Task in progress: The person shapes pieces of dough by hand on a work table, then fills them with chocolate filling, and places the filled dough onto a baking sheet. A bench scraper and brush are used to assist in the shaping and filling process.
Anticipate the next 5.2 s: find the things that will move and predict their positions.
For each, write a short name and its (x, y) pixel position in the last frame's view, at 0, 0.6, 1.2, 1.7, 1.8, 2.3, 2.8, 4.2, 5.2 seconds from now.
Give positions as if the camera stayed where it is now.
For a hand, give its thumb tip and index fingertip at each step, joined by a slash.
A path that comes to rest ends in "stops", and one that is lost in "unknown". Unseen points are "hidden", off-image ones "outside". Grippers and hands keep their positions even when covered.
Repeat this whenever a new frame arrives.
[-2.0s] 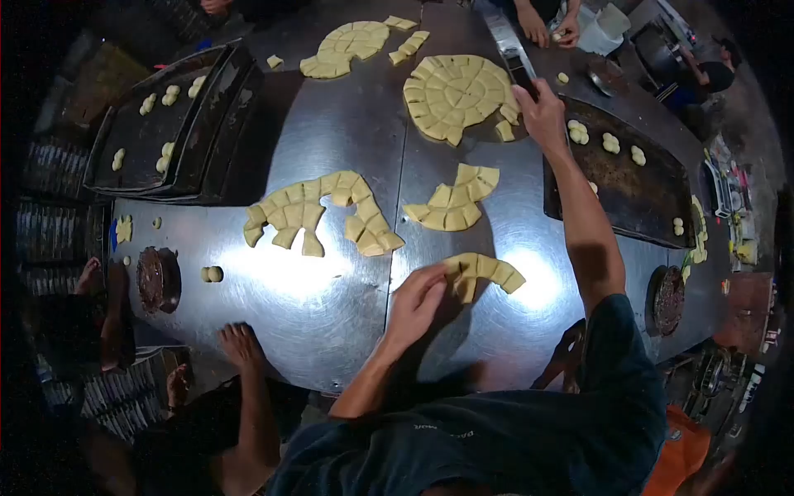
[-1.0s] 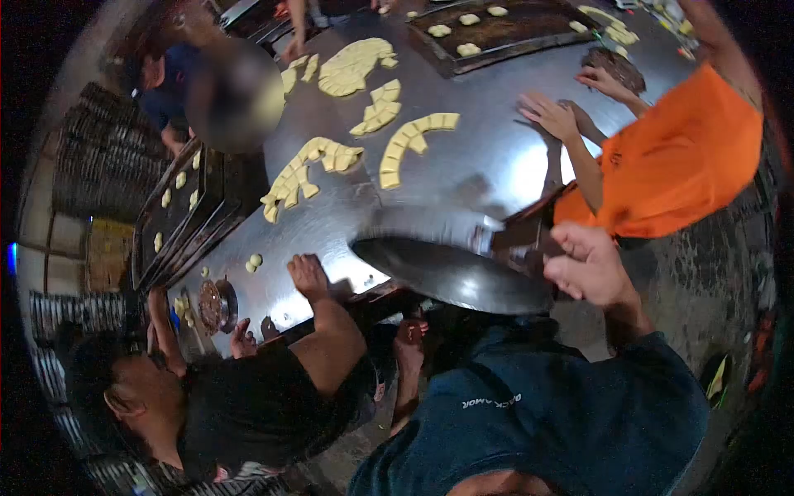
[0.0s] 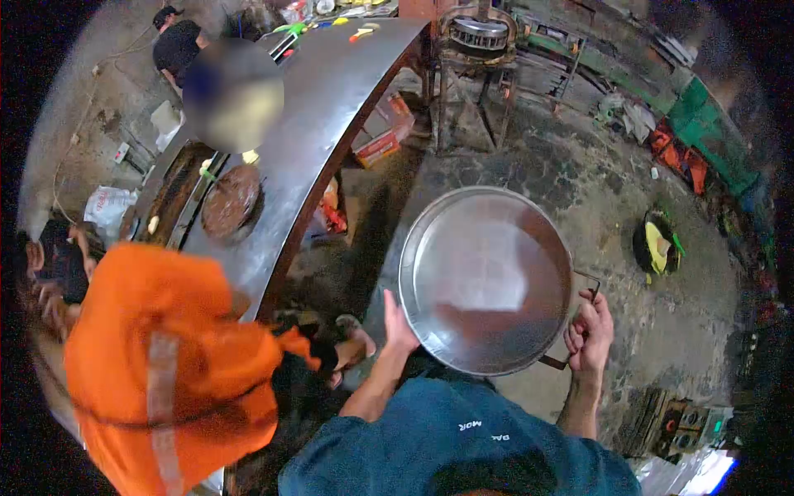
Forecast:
round metal pan with handle: (485, 280) (482, 108) (481, 61) (482, 52) (480, 48) (467, 46) (467, 46) hidden hidden
yellow dough piece: hidden (248, 153) (248, 153) (248, 153) (248, 153) (248, 153) (248, 153) (298, 129) (320, 68)
left hand: (387, 289)/(423, 280) (446, 121)/(442, 122) (457, 71)/(452, 70) (450, 64)/(439, 66) (448, 70)/(444, 74) (401, 130)/(398, 133) (242, 144)/(235, 145) (280, 122)/(274, 127) (305, 76)/(311, 81)
right hand: (586, 303)/(584, 294) (541, 145)/(538, 148) (519, 84)/(517, 87) (508, 74)/(504, 77) (501, 70)/(498, 73) (497, 70)/(491, 76) (402, 83)/(409, 87) (303, 115)/(309, 119) (320, 61)/(316, 62)

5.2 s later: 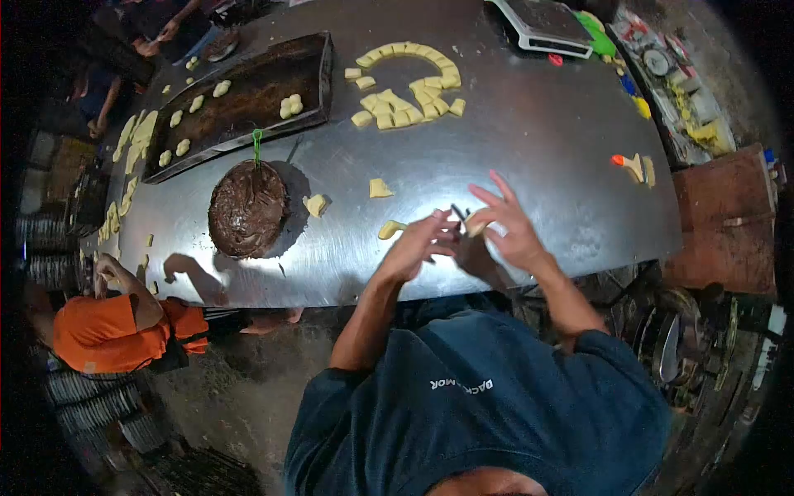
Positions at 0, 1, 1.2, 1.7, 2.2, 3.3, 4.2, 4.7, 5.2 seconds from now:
yellow dough piece: (476, 227) (356, 232) (317, 219) (278, 217) (295, 254) (307, 256) (373, 255) (389, 252) (431, 241)
left hand: (439, 216)/(450, 215) (351, 250)/(344, 234) (324, 266)/(302, 249) (273, 293)/(272, 283) (271, 271)/(279, 260) (288, 261)/(291, 248) (358, 253)/(372, 238) (375, 243)/(390, 230) (425, 244)/(421, 232)
right hand: (483, 227)/(475, 224) (356, 228)/(351, 216) (300, 227)/(295, 210) (271, 218)/(250, 220) (276, 253)/(266, 248) (296, 257)/(289, 248) (367, 256)/(370, 247) (397, 249)/(397, 242) (441, 241)/(443, 238)

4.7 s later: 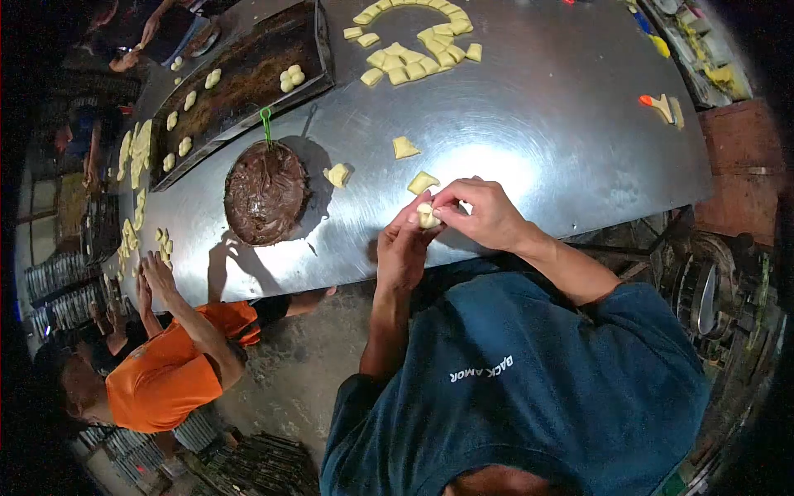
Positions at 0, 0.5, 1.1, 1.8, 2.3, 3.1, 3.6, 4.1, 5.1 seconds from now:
yellow dough piece: (427, 216) (469, 196) hidden hidden (456, 154) stops
yellow dough piece: (423, 182) (423, 182) (395, 212) (367, 232) (364, 250) (379, 206) (274, 212) (300, 228) (358, 240)
left hand: (413, 209)/(427, 193) (465, 203)/(458, 190) (389, 212)/(392, 207) (364, 234)/(353, 224) (350, 244)/(349, 235) (367, 223)/(368, 204) (319, 276)/(313, 264) (313, 267)/(312, 257) (347, 244)/(345, 234)
right hand: (439, 214)/(438, 207) (482, 198)/(485, 194) (500, 196)/(498, 192) (476, 200)/(472, 190) (461, 178)/(459, 148) (382, 199)/(376, 184) (285, 217)/(262, 224) (299, 229)/(283, 227) (356, 232)/(357, 226)

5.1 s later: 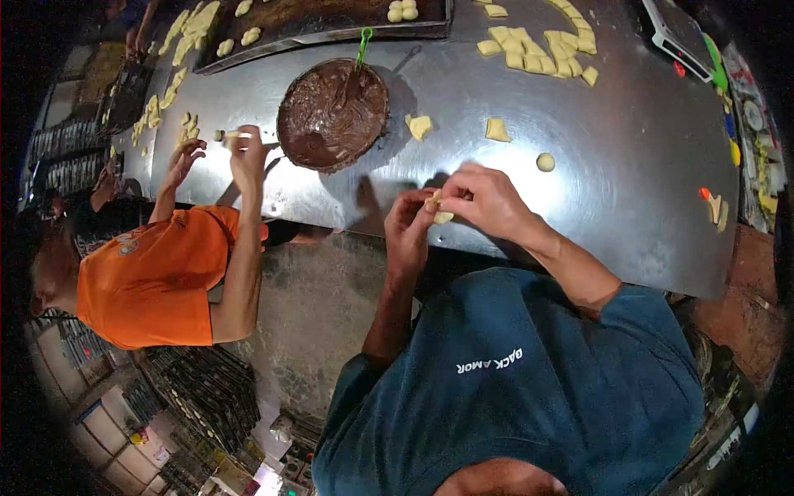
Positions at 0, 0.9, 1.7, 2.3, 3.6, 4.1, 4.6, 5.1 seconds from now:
yellow dough piece: (440, 207) (465, 204) hidden hidden (546, 162) stops
yellow dough piece: (498, 130) (498, 130) (493, 136) (475, 181) (515, 205) (446, 171) (341, 147) (364, 181)
left hand: (429, 206)/(427, 195) (469, 209)/(473, 189) (503, 142)/(498, 135) (480, 186)/(475, 174) (510, 202)/(510, 189) (453, 202)/(442, 180) (354, 227)/(353, 214) (356, 203)/(362, 189)
right hand: (447, 200)/(447, 193) (477, 220)/(481, 210) (571, 231)/(571, 228) (577, 194)/(575, 191) (528, 207)/(525, 198) (456, 166)/(452, 148) (343, 147)/(321, 144) (360, 182)/(341, 175)

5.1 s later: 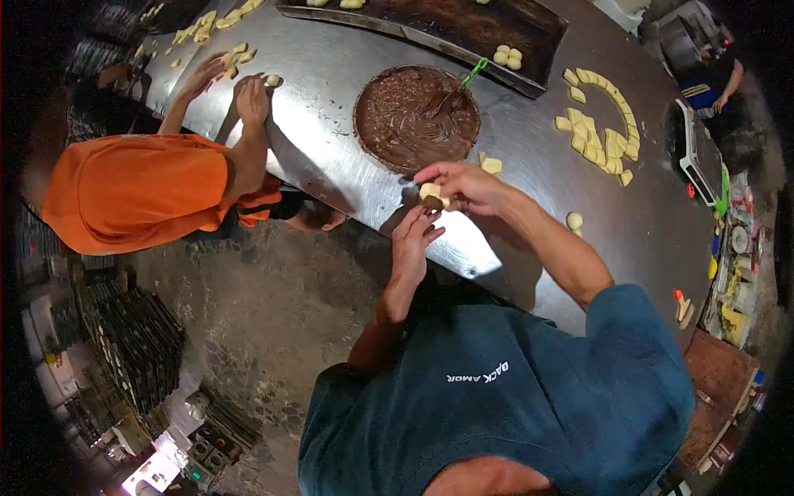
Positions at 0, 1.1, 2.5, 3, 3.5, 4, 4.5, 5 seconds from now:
yellow dough piece: (433, 196) (492, 228) (573, 273) (575, 276) (576, 280) (578, 284) (583, 262) (586, 239)
yellow dough piece: (491, 164) (491, 164) (491, 164) (521, 200) (521, 246) (483, 235) (541, 254) (560, 249)
left hand: (424, 215)/(429, 203) (494, 229)/(488, 221) (532, 211)/(529, 192) (522, 198)/(522, 188) (522, 235)/(520, 232) (486, 232)/(485, 224) (543, 252)/(538, 242) (551, 246)/(555, 233)
right hand: (441, 197)/(420, 181) (513, 245)/(513, 215) (574, 289)/(577, 282) (589, 281)/(589, 279) (590, 264)/(592, 265) (584, 285)/(589, 278) (584, 249)/(590, 231) (572, 250)/(567, 235)

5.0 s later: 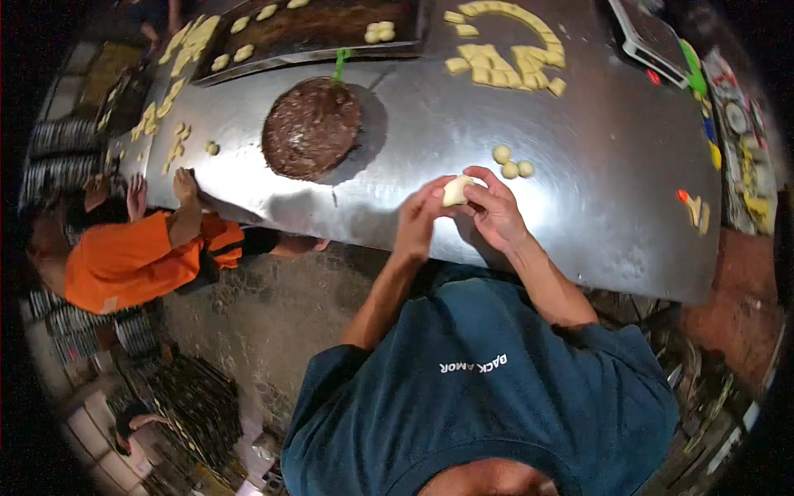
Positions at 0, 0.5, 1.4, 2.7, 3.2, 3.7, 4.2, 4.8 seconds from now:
yellow dough piece: (457, 190) (316, 143) (367, 191) (386, 194) (548, 206) hidden hidden (574, 217)
left hand: (441, 191)/(450, 176) (352, 214)/(349, 197) (352, 200)/(354, 192) (382, 190)/(394, 180) (511, 228)/(510, 214) (451, 226)/(450, 218) (472, 183)/(468, 175) (501, 203)/(511, 195)
right hand: (471, 185)/(464, 172) (332, 146)/(305, 133) (374, 178)/(361, 176) (393, 185)/(396, 178) (548, 223)/(550, 220) (564, 219)/(566, 219) (562, 195)/(561, 195) (571, 218)/(579, 203)

